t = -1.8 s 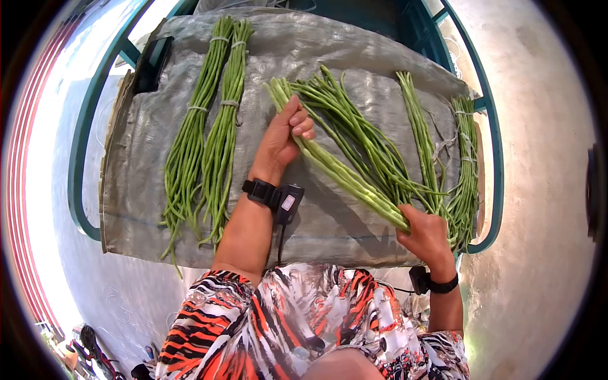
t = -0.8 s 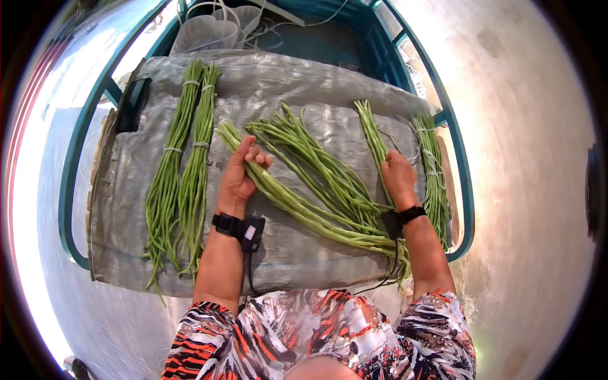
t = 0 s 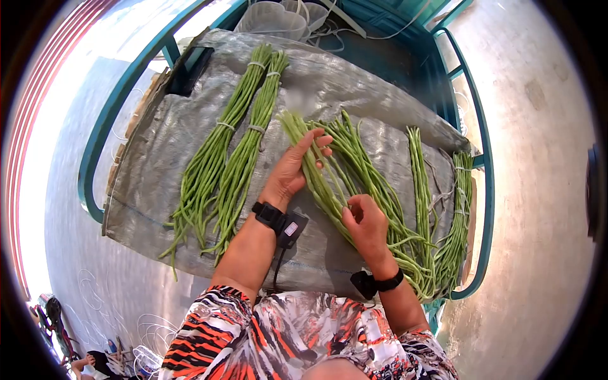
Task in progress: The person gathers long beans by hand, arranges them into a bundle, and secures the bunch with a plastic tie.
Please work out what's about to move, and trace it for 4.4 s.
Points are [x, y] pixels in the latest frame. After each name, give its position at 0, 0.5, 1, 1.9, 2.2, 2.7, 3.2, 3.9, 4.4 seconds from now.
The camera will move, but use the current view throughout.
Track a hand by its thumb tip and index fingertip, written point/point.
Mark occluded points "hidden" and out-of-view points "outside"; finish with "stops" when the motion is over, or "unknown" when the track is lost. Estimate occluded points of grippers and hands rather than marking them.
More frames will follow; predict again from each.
large bunch of pale green long beans: [334, 207] [333, 204] [349, 215] [342, 216] [338, 212] [332, 201] [333, 205] [348, 217] [342, 214]
left hand: [308, 134]/[320, 132] [309, 134]/[319, 136] [304, 129]/[310, 138] stops
right hand: [347, 209]/[352, 203] [341, 208]/[346, 201] [409, 241]/[413, 243] [416, 185]/[424, 181] [413, 182]/[419, 179] [332, 195]/[339, 187] [335, 199]/[341, 191] [439, 243]/[442, 243] [423, 200]/[427, 197]

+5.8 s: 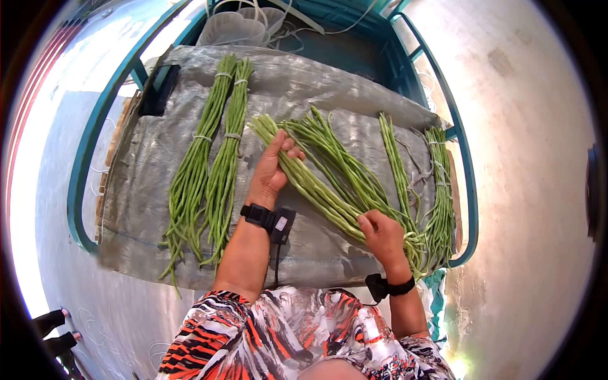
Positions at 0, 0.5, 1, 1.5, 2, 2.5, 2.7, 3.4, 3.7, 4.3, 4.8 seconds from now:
large bunch of pale green long beans: [323, 199] [330, 206] [338, 211] [304, 211] [290, 201] [281, 194] [279, 192] [284, 193] [297, 198] [306, 203] [302, 203]
small handful of loose long beans: [399, 176] [399, 176] [396, 170] [386, 166] [405, 170] [400, 174] stops
left hand: [280, 132]/[284, 137] [279, 131]/[283, 139] [303, 124]/[301, 134] [264, 114]/[262, 121] [254, 126]/[261, 129] [252, 127]/[264, 120] [253, 126]/[264, 121] [251, 124]/[264, 127] [253, 124]/[254, 128] stops
right hand: [362, 219]/[367, 219] [430, 241]/[433, 240] [396, 181]/[399, 178] [394, 181]/[399, 174] [411, 149]/[409, 149] [290, 185]/[290, 181] [296, 188]/[297, 182] [289, 184]/[292, 175] [317, 214]/[325, 202] [417, 245]/[423, 235] [406, 175]/[411, 168]

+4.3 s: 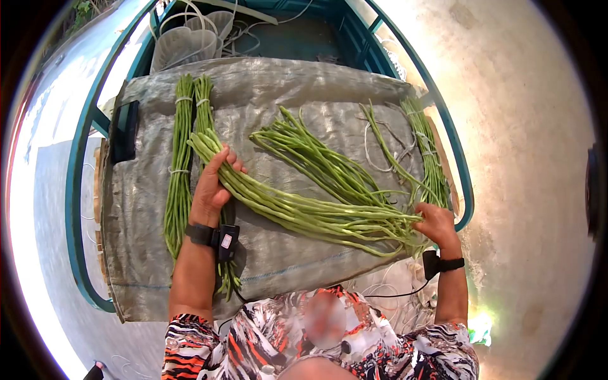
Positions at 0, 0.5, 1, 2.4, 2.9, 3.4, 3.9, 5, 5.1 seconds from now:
large bunch of pale green long beans: [296, 212] [293, 212] [291, 211] [275, 207] [269, 205] [276, 208] [278, 208] [289, 223] [291, 222]
small handful of loose long beans: [388, 154] [388, 154] [392, 140] [280, 159] hidden hidden hidden hidden hidden
right hand: [415, 224]/[419, 213] [391, 154]/[394, 146] [388, 143]/[394, 143] [269, 168]/[274, 163] [250, 189]/[254, 180] [364, 188]/[372, 181] [254, 206]/[255, 170] [394, 228]/[402, 232] [405, 222]/[411, 228]

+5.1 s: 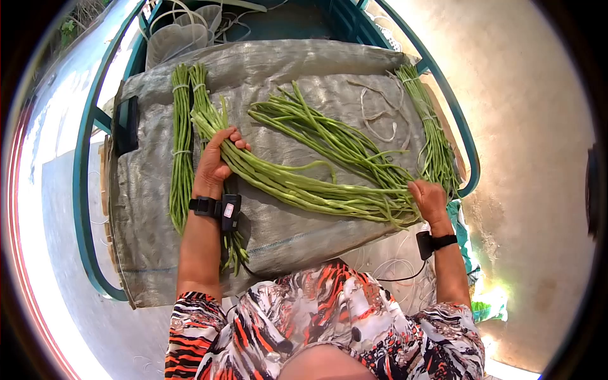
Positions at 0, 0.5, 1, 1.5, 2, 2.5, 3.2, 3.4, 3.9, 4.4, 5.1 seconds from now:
large bunch of pale green long beans: [293, 188] [309, 197] [305, 193] [295, 189] stops
slim bundle of green long beans: [428, 123] [428, 123] [430, 117] [428, 111] [377, 120] stops
white plastic tie: [428, 118] [428, 118] [427, 112] [426, 105] [377, 130] [381, 128] [384, 123] [382, 124] [382, 127] [383, 127] [400, 116]
white plastic tie: [409, 80] [409, 80] [410, 80] [405, 81] [350, 81] stops
right hand: [409, 183]/[416, 190] [430, 140]/[438, 133] [425, 122]/[432, 119] [420, 106]/[431, 101] [395, 133]/[397, 131] [415, 112]/[418, 109] [394, 113]/[390, 115] [397, 112]/[391, 111] [394, 123]/[396, 123] [396, 120]/[396, 120] [432, 102]/[425, 107]

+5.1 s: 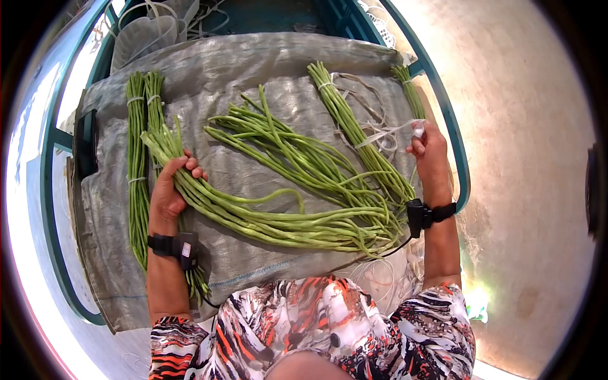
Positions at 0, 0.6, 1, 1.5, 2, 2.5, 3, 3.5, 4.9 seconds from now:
white plastic tie: [385, 134] [381, 125] [385, 119] stops
white plastic tie: [325, 85] [325, 85] [327, 84] [325, 87] [325, 76] [384, 82] [365, 98] stops
right hand: [426, 123]/[418, 126] [390, 128]/[393, 122] [342, 83]/[343, 81] [328, 81]/[334, 82] [371, 41]/[369, 44] [382, 71]/[386, 72] [364, 119]/[366, 116] [307, 200]/[315, 190] [341, 217]/[344, 213]

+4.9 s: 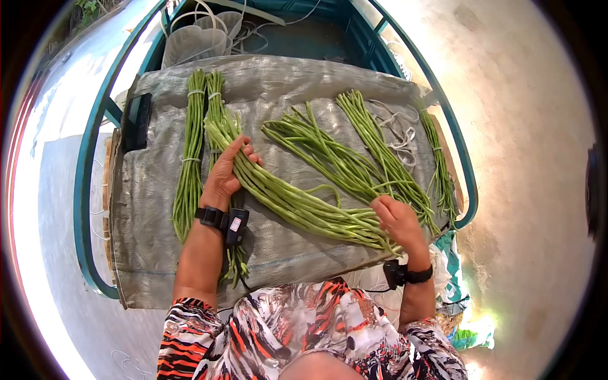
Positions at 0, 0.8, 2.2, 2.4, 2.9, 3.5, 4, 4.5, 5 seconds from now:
large bunch of pale green long beans: [295, 206] [288, 205] [295, 205] [292, 202] [288, 203] [277, 197] [276, 196] [284, 197] [286, 201]
right hand: [376, 206]/[376, 206] [375, 138]/[368, 136] [395, 183]/[396, 178] [385, 159]/[387, 153] [381, 149]/[380, 148] [281, 182]/[278, 170] [294, 185]/[289, 175] [347, 194]/[349, 193] [339, 165]/[344, 159]

